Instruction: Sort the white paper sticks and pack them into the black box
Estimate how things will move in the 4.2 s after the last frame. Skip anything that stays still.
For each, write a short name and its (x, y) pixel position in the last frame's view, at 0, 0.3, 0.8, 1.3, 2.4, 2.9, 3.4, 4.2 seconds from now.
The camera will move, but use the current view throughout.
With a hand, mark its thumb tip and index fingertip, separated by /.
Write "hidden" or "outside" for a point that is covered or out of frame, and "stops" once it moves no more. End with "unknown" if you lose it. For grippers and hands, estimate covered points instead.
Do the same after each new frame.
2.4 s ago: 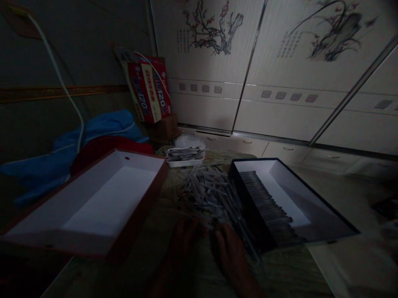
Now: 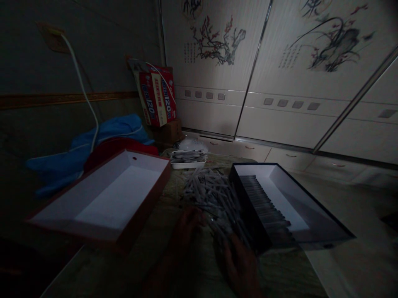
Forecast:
bunch of white paper sticks: (213, 225) (212, 227) (209, 229) (209, 232) (210, 233) (211, 233) (239, 226) (277, 221)
left hand: (200, 215)/(202, 214) (202, 221)/(201, 217) (200, 221)/(201, 220) (202, 226)/(202, 226) (206, 217)/(208, 225) (205, 218)/(208, 225) (200, 214)/(207, 212) (202, 215)/(205, 213)
right hand: (226, 245)/(222, 239) (224, 244)/(219, 242) (221, 246)/(218, 251) (219, 250)/(217, 249) (217, 247)/(212, 253) (218, 242)/(212, 255) (248, 234)/(239, 234) (287, 232)/(283, 236)

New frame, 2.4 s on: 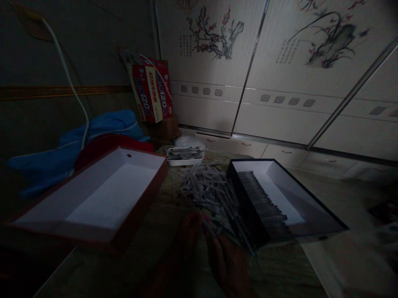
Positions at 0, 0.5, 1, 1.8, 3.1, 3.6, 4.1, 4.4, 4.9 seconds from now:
bunch of white paper sticks: (210, 230) (211, 230) (239, 223) (276, 216) (276, 216) hidden hidden hidden hidden
left hand: (204, 214)/(207, 222) (204, 215)/(207, 222) (198, 211)/(206, 209) (201, 212)/(204, 210) (202, 213)/(204, 211) (200, 212)/(203, 210) (199, 212)/(200, 214) (202, 215)/(203, 218) (202, 215)/(204, 219)
right hand: (216, 244)/(211, 249) (217, 238)/(211, 251) (248, 230)/(238, 230) (285, 227)/(281, 231) unknown

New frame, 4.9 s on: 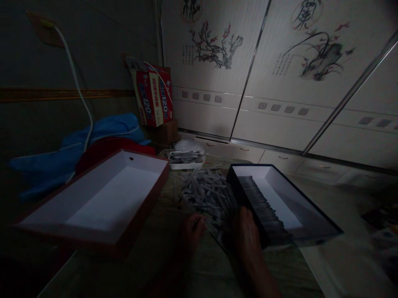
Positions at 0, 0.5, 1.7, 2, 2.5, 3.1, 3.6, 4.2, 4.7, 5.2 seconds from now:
bunch of white paper sticks: hidden (212, 222) (192, 212) (189, 209) (197, 210) (194, 211) (194, 212) (205, 218) (194, 212) (194, 211)
left hand: (204, 218)/(206, 222) (209, 223)/(210, 219) (190, 208)/(191, 213) (190, 208)/(190, 212) (194, 210)/(193, 211) (192, 208)/(191, 210) (190, 208)/(189, 210) (205, 218)/(204, 219) (189, 211)/(188, 210) (190, 211)/(190, 211)
right hand: (240, 218)/(236, 217) (221, 229)/(220, 227) (217, 212)/(214, 211) (214, 209)/(209, 208) (217, 213)/(218, 218) (221, 229)/(220, 233) (223, 242)/(221, 244) (222, 230)/(220, 226) (228, 230)/(224, 227) (220, 231)/(217, 224)

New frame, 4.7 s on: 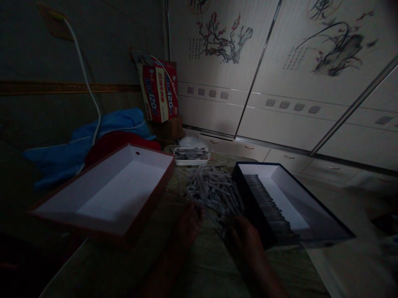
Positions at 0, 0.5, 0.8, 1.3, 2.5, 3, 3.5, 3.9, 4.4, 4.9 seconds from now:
bunch of white paper sticks: (199, 208) (199, 207) (200, 207) (201, 209) (207, 212) (209, 212) (209, 212) (208, 212) stops
left hand: (194, 206)/(193, 206) (195, 206)/(194, 206) (196, 206)/(195, 206) (196, 206)/(197, 207) (204, 207)/(201, 208) (204, 208)/(203, 209) unknown
right hand: (233, 228)/(229, 224) (224, 228)/(221, 220) (219, 222)/(212, 213) (224, 218)/(219, 216) (220, 221)/(220, 220) (220, 222)/(221, 217) (222, 221)/(219, 221) (222, 223)/(219, 232) (221, 222)/(218, 228) (220, 225)/(216, 227)

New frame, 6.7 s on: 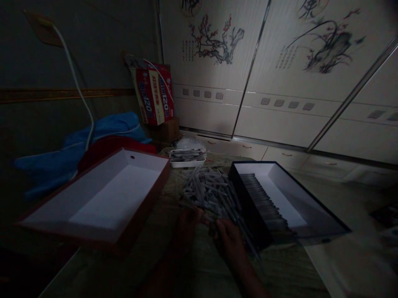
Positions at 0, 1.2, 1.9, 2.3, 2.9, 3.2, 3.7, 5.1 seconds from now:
left hand: (200, 210)/(201, 213) (201, 211)/(202, 213) (201, 212)/(202, 213) (201, 210)/(202, 213) (200, 211)/(202, 212) (202, 211)/(202, 212) (201, 212)/(202, 213) (205, 219)/(206, 215)
right hand: (218, 222)/(216, 235) (218, 224)/(217, 235) (218, 225)/(215, 235) (218, 224)/(216, 231) (218, 224)/(215, 231) (220, 223)/(216, 232) (217, 225)/(214, 232) (216, 226)/(211, 217)

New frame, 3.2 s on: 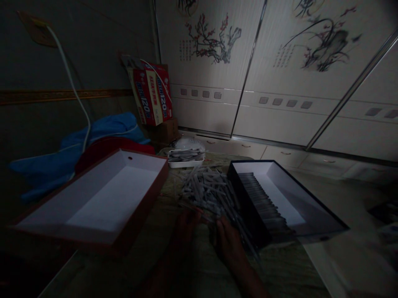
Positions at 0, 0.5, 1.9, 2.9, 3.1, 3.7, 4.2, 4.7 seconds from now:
left hand: (200, 212)/(201, 212) (199, 212)/(200, 213) (204, 220)/(204, 215) (188, 206)/(188, 205) (187, 206)/(187, 207) (191, 208)/(192, 207) (193, 209)/(196, 210) (195, 209)/(198, 212)
right hand: (219, 223)/(214, 232) (216, 225)/(213, 232) (214, 226)/(209, 217) (216, 225)/(212, 229) (212, 228)/(209, 233) (211, 229)/(208, 232) (208, 234)/(208, 239) (208, 232)/(207, 245)

